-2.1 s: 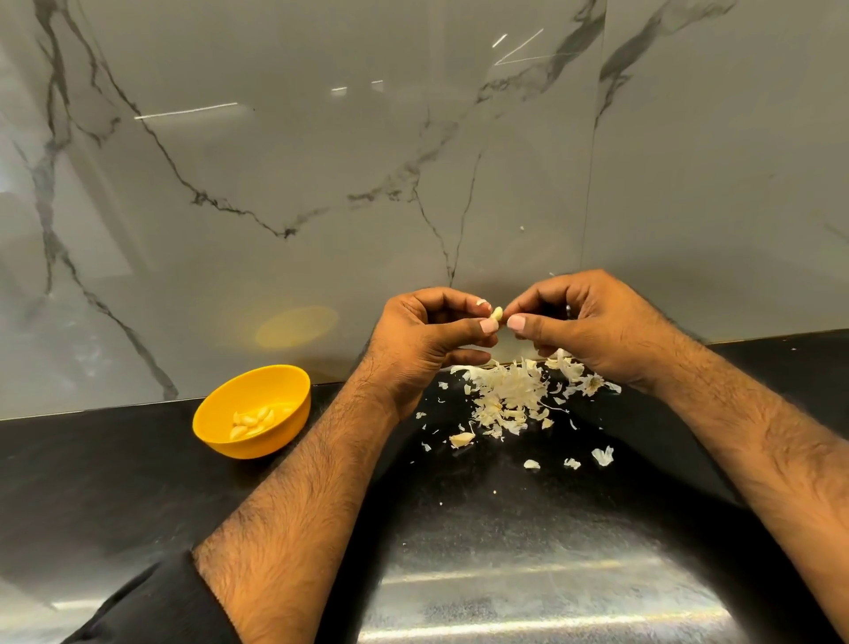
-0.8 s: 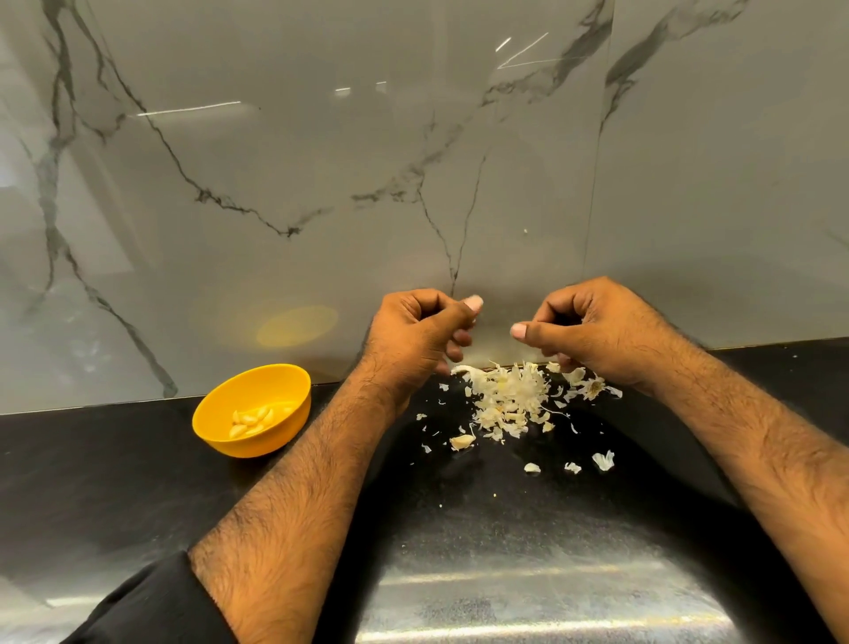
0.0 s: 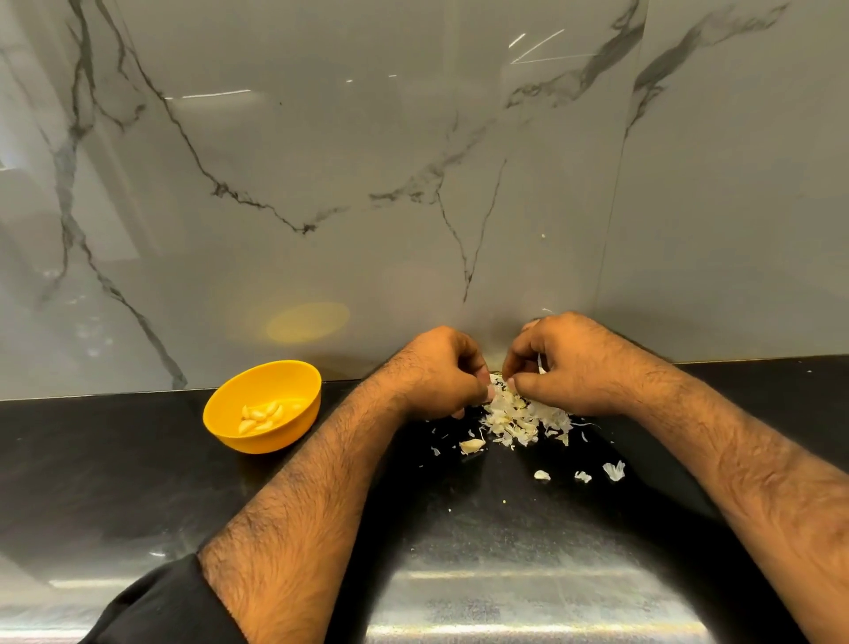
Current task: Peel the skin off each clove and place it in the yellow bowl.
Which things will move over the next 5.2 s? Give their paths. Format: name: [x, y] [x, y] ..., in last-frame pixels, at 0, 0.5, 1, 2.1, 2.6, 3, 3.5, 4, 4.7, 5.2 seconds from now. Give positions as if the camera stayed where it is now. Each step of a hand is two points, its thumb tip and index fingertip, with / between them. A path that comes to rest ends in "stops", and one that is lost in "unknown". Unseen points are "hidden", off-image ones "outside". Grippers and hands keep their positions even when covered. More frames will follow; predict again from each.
small pale garlic clove: hidden hidden hidden [519, 311] [513, 320] [537, 322] [315, 353] hidden hidden hidden
garlic clove with papery skin: [472, 445] [472, 445] [472, 445] [472, 445] [472, 445] [472, 445] [472, 445] [472, 445] [466, 449] [510, 416]
left hand: [489, 391]/[483, 384] [468, 386]/[450, 390] [478, 380]/[489, 374] [515, 323]/[510, 308] [503, 324]/[486, 307] [491, 329]/[489, 325] [228, 354]/[238, 347] [230, 368]/[243, 355] [444, 341]/[432, 346] [470, 348]/[460, 353]
right hand: [508, 380]/[504, 378] [521, 351]/[523, 343] [523, 397]/[503, 387] [538, 283]/[545, 324] [519, 327]/[509, 317] [534, 308]/[533, 316] [324, 355]/[318, 349] [345, 349]/[313, 339] [461, 455]/[457, 438] [539, 379]/[531, 364]

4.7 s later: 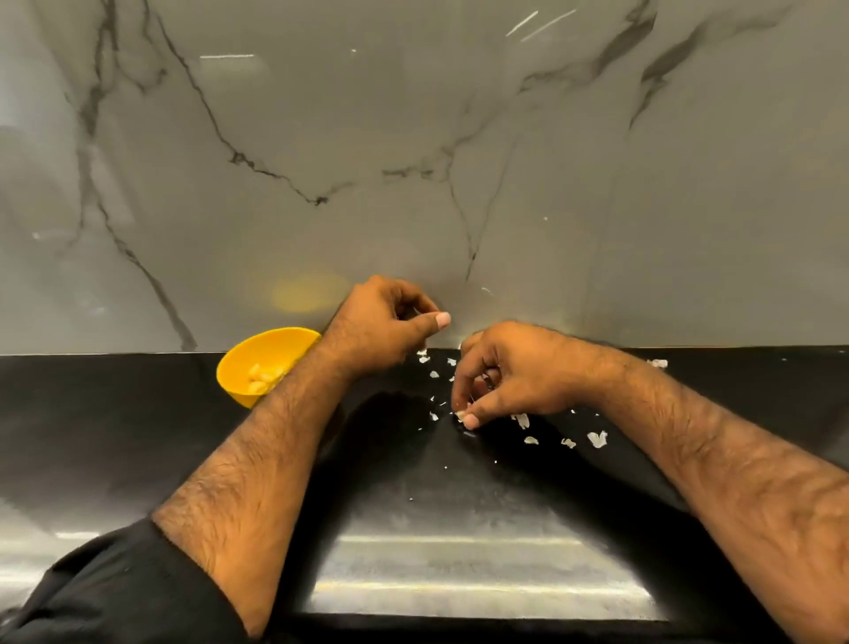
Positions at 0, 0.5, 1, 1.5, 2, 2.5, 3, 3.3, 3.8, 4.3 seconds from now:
garlic clove with papery skin: [463, 416] [505, 387] [548, 357] [592, 327] [535, 300] [512, 306] [507, 314] [506, 316] [454, 272] [508, 326]
left hand: [446, 316]/[435, 320] [471, 323]/[461, 327] [524, 322]/[511, 330] [500, 322]/[487, 326] [505, 314]/[498, 312] [505, 309]/[501, 303] [501, 313]/[495, 310] [501, 316]/[495, 310] [452, 278]/[448, 269] [499, 329]/[497, 316]
right hand: [458, 420]/[455, 405] [534, 354]/[527, 340] [584, 395]/[589, 388] [599, 344]/[603, 336] [552, 315]/[539, 299] [551, 302]/[539, 295] [555, 338]/[541, 338] [550, 351]/[545, 345] [479, 366]/[490, 363] [527, 304]/[518, 302]

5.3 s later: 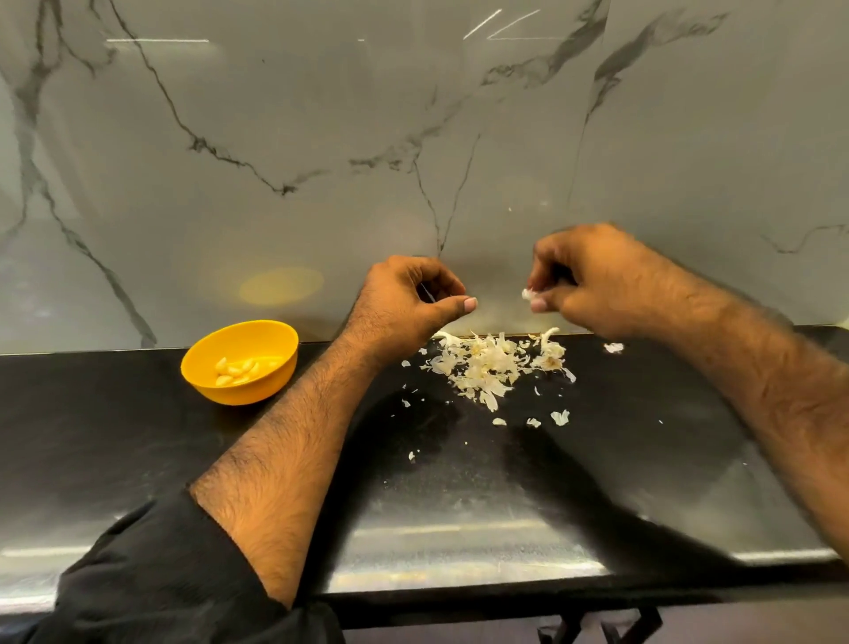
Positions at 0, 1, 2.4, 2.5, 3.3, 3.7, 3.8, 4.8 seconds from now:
garlic clove with papery skin: [529, 293] [533, 299] [485, 291] [483, 292] [478, 312] [482, 299] [494, 287] [488, 279]
left hand: [471, 298]/[458, 296] [476, 301]/[460, 302] [467, 296]/[469, 295] [469, 297]/[469, 300] [467, 317]/[464, 324] [461, 303]/[464, 314] [456, 304]/[460, 314] [478, 294]/[477, 277]
right hand: [529, 301]/[534, 294] [541, 304]/[538, 303] [495, 303]/[487, 291] [492, 305]/[485, 291] [484, 321]/[478, 308] [492, 308]/[486, 292] [501, 299]/[494, 283] [497, 287]/[490, 282]

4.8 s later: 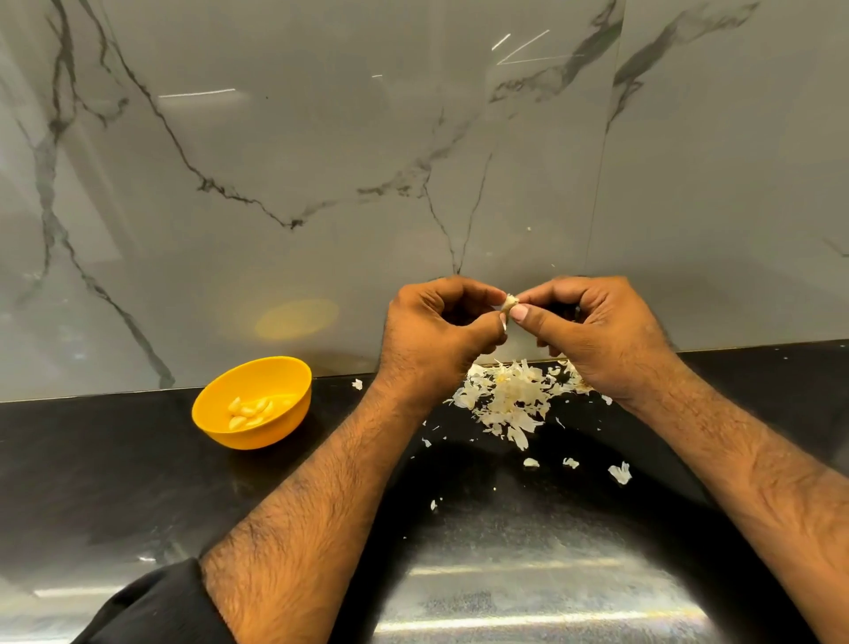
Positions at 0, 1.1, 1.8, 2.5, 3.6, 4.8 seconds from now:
garlic clove with papery skin: [509, 304] [513, 305] [507, 321] [514, 321] [524, 311] [538, 292]
left hand: [499, 320]/[497, 302] [495, 319]/[507, 325] [487, 319]/[487, 325] [496, 313]/[496, 321] [508, 319]/[514, 328] [503, 317]/[496, 318]
right hand: [519, 312]/[512, 307] [529, 314]/[525, 318] [525, 316]/[516, 323] [524, 314]/[518, 327] [535, 304]/[528, 319] [538, 308]/[537, 294]

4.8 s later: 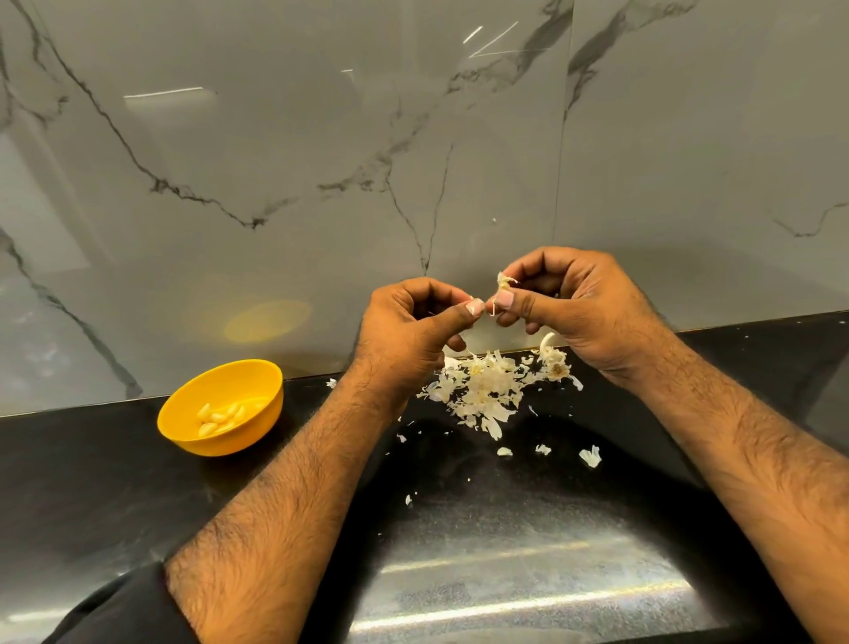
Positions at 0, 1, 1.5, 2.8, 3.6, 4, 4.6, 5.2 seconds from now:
garlic clove with papery skin: [504, 283] [485, 308] [517, 272] [498, 314] [482, 295] [484, 300] [485, 301] [450, 276]
left hand: [472, 309]/[466, 311] [466, 311]/[472, 320] [466, 316]/[471, 331] [480, 307]/[483, 301] [461, 297]/[472, 304] [466, 304]/[474, 299] [473, 319]/[478, 299] [440, 286]/[453, 274]
right hand: [505, 298]/[504, 284] [494, 317]/[489, 304] [518, 283]/[496, 281] [510, 321]/[507, 289] [495, 315]/[488, 305] [499, 310]/[491, 308] [499, 315]/[491, 311] [506, 352]/[493, 354]

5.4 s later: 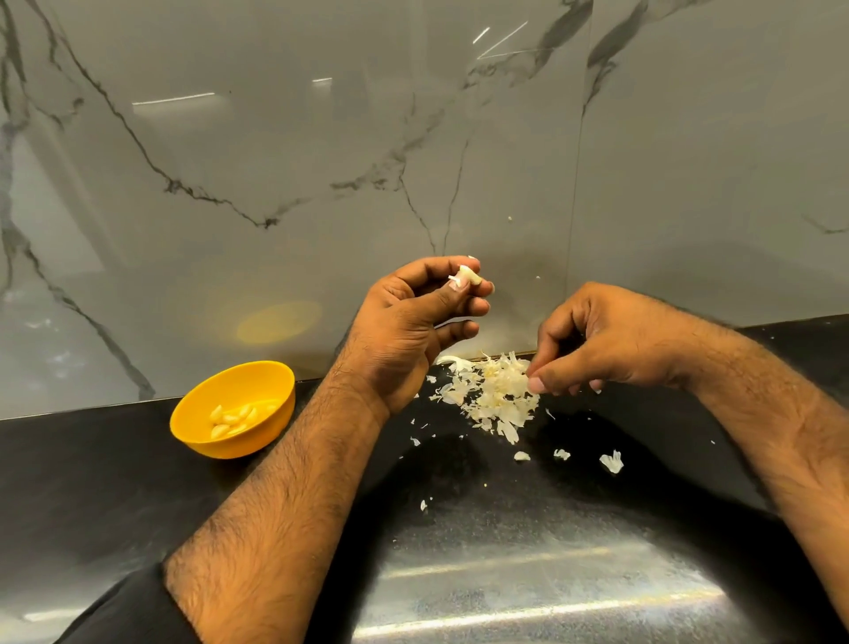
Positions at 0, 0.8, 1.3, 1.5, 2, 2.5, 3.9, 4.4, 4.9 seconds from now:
garlic clove with papery skin: [468, 276] [502, 298] [510, 305] [507, 305] [506, 304] [508, 313] [499, 310] [497, 319] [501, 319]
left hand: [458, 284]/[473, 273] [488, 309]/[487, 297] [493, 314]/[496, 305] [495, 311]/[496, 304] [495, 319]/[498, 304] [490, 313]/[505, 305] [491, 310]/[488, 296] [489, 317]/[488, 309] [494, 323]/[494, 309]
right hand: [529, 382]/[535, 378] [515, 308]/[513, 308] [525, 306]/[516, 302] [525, 302]/[513, 302] [520, 300]/[515, 308] [516, 306]/[515, 319] [513, 307]/[506, 308] [510, 314]/[501, 321] [509, 321]/[507, 329]

